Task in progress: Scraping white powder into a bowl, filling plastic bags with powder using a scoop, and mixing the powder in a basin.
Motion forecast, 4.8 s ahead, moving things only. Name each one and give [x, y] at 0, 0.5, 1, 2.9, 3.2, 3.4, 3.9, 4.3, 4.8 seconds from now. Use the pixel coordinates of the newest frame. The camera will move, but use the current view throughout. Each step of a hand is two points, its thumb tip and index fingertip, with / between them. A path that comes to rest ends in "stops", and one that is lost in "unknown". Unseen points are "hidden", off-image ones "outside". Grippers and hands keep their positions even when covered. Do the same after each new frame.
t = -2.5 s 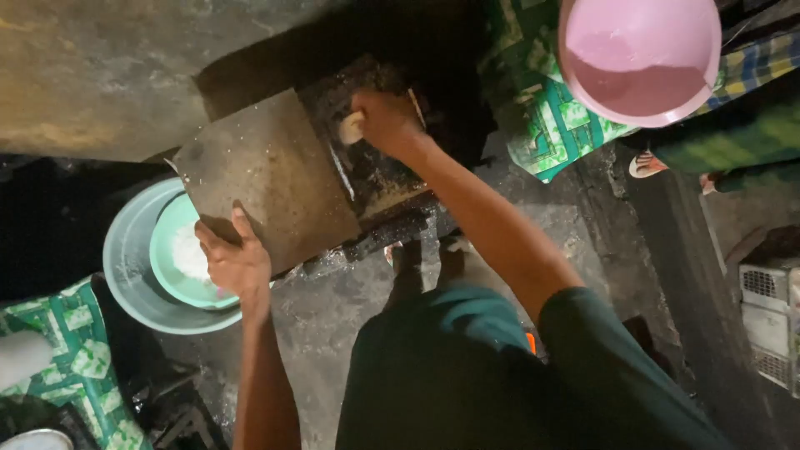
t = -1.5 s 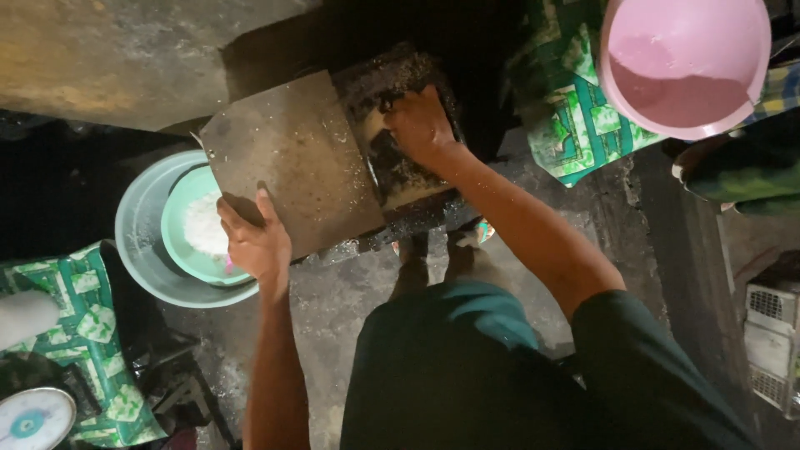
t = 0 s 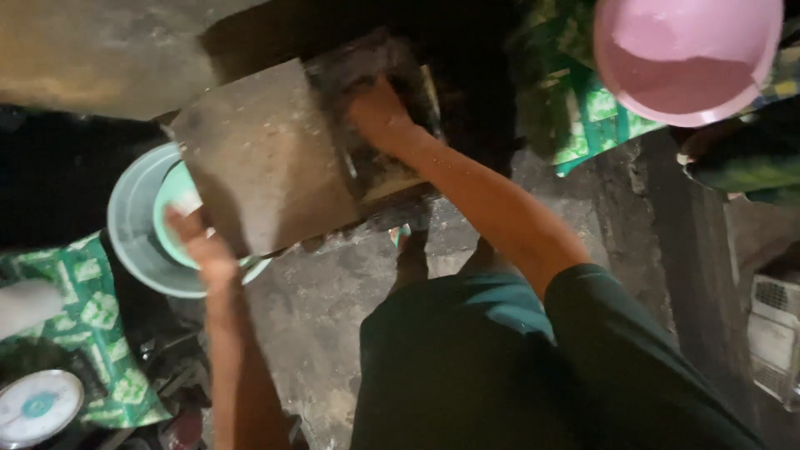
tan scrubbing brush: [355, 105] outside outside hidden hidden hidden hidden hidden hidden
left hand: [205, 221]/[192, 208] [433, 291]/[408, 282] [452, 271]/[444, 245] [424, 413]/[423, 416] [315, 396]/[305, 402] [309, 379]/[296, 375] outside outside outside
right hand: [356, 123]/[354, 123] outside outside [591, 178]/[585, 169] [334, 329]/[324, 336] [199, 343]/[186, 349] [179, 258]/[168, 255] [147, 307]/[137, 312] [180, 354]/[176, 362]

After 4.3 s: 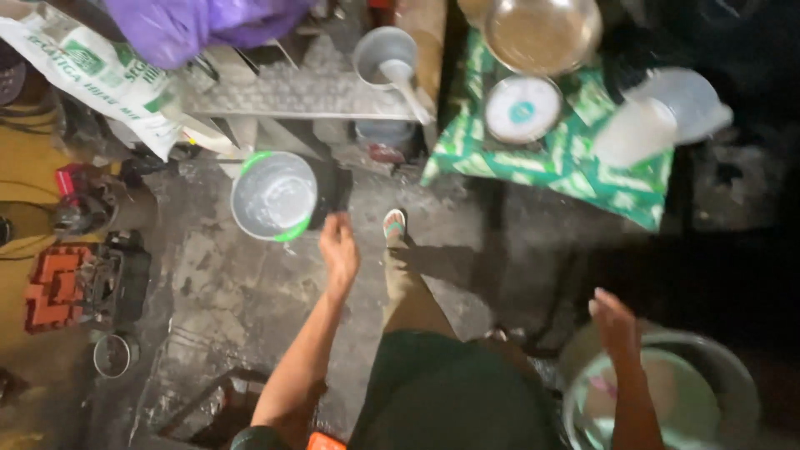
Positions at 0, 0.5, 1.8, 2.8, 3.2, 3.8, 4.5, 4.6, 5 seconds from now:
clear plastic bag: hidden outside outside outside outside [559, 111] [608, 341] [617, 339] [734, 362]
left hand: [342, 224]/[348, 220] outside outside outside outside [538, 65]/[514, 38] [662, 326]/[634, 301] [682, 324]/[655, 301] [750, 356]/[745, 341]
right hand: [594, 307]/[593, 293] [528, 313]/[519, 299] [471, 155]/[471, 148] outside outside [554, 154]/[577, 151] [619, 377]/[624, 382] [622, 381]/[622, 384] [707, 348]/[708, 356]

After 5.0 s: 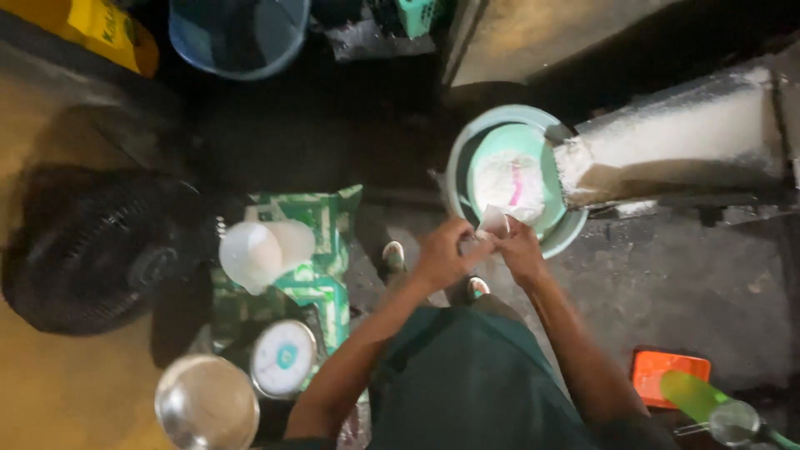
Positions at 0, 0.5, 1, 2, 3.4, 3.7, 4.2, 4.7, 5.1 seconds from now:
clear plastic bag: [489, 228] [476, 214] [496, 198] [499, 224] [488, 222] [486, 229] [486, 144] stops
pink plastic scoop: [516, 186] [516, 186] [516, 186] [516, 186] [516, 186] [516, 186] [513, 195] [539, 188] [515, 201]
left hand: [485, 244]/[471, 238] [463, 201]/[458, 208] [483, 171]/[476, 168] [473, 207]/[450, 198] [467, 205]/[471, 201] [473, 231]/[473, 221] [463, 151]/[467, 148] [466, 144]/[466, 150] [463, 152]/[468, 148]
right hand: [480, 234]/[486, 225] [478, 198]/[491, 184] [526, 206]/[528, 197] [541, 246]/[541, 239] [507, 242]/[503, 234] [515, 228]/[511, 220] [514, 229]/[518, 216] [550, 216]/[545, 204] [527, 217]/[527, 217]

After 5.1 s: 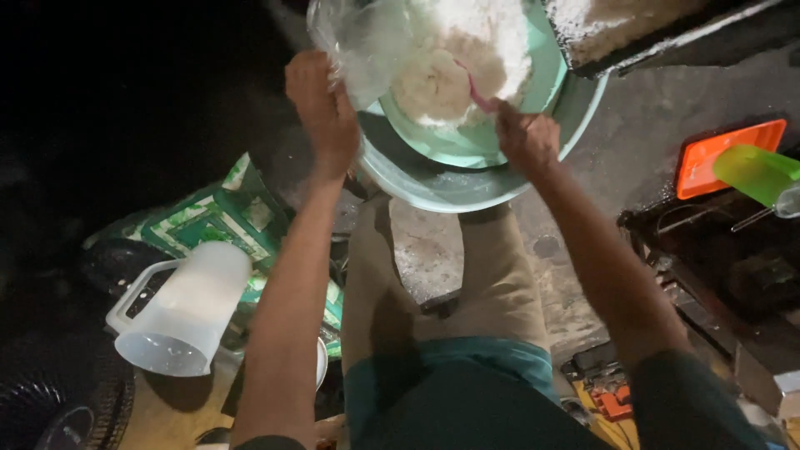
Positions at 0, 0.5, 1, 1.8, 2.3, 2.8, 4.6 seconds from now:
clear plastic bag: [360, 45] [369, 20] [428, 26] [437, 23] [445, 46] [441, 57] [461, 69]
pink plastic scoop: [474, 87] [475, 104] [582, 121] [542, 129] [498, 115] [481, 75] [547, 97]
left hand: [332, 80]/[338, 67] [336, 61]/[353, 36] [430, 63]/[446, 48] [425, 110]/[469, 75] [462, 135]/[489, 94] [443, 115]/[455, 96] [441, 76]/[445, 66]
right hand: [501, 108]/[502, 105] [495, 115]/[483, 110] [608, 167]/[589, 132] [559, 150]/[546, 139] [507, 146]/[498, 126] [482, 139]/[485, 128] [550, 99]/[550, 90]

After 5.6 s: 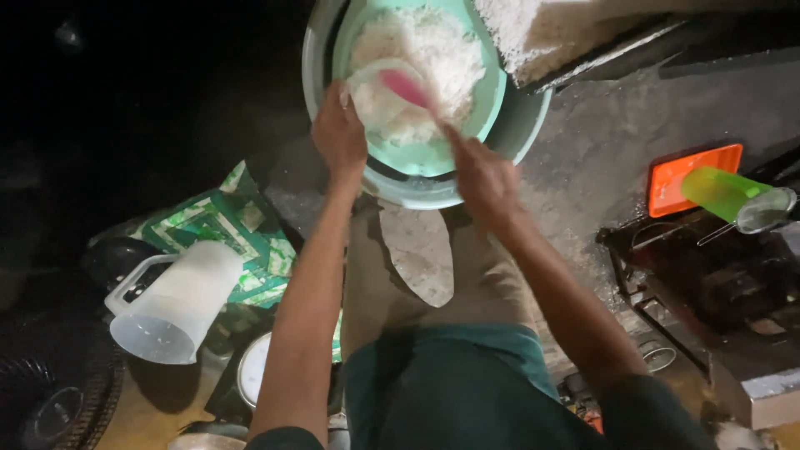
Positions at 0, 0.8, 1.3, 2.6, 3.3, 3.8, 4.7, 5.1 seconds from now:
clear plastic bag: [390, 100] [367, 96] [392, 101] [381, 101] [382, 113] [412, 105] [404, 118] [398, 109]
pink plastic scoop: [418, 96] [434, 85] [472, 94] [473, 88] [434, 80] [479, 100] [491, 81] [424, 75]
left hand: [342, 97]/[345, 84] [315, 105]/[307, 85] [405, 113]/[404, 103] [349, 117]/[345, 100] [410, 152]/[416, 127] [386, 106]/[392, 96] [380, 151]/[381, 126] [384, 141]/[378, 120]
right hand: [462, 147]/[447, 118] [440, 86]/[432, 83] [475, 99]/[477, 93] [492, 112]/[497, 126] [453, 92]/[448, 78] [507, 120]/[506, 110] [503, 122]/[502, 115] [435, 86]/[436, 77]

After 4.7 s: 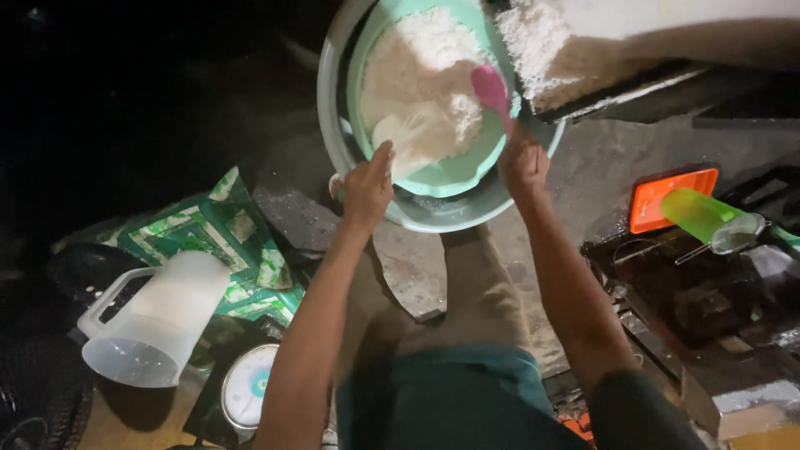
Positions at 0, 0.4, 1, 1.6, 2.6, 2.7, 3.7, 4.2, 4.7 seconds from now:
clear plastic bag: [412, 135] [408, 127] [421, 130] [410, 130] [422, 134] [424, 134] [404, 274] outside outside
pink plastic scoop: [498, 99] [429, 87] [488, 124] [437, 136] [473, 96] [473, 96] [473, 96] [473, 96] hidden
left hand: [385, 167]/[389, 142] [391, 159]/[387, 138] [392, 119]/[394, 110] [369, 128]/[368, 119] [380, 144]/[377, 127] [378, 141]/[371, 118] [356, 360]/[320, 301] outside outside
right hand: [510, 143]/[509, 135] [442, 101]/[443, 91] [518, 144]/[514, 149] [490, 198]/[465, 167] [467, 126]/[471, 129] [479, 123]/[479, 121] [476, 220]/[449, 211] outside outside

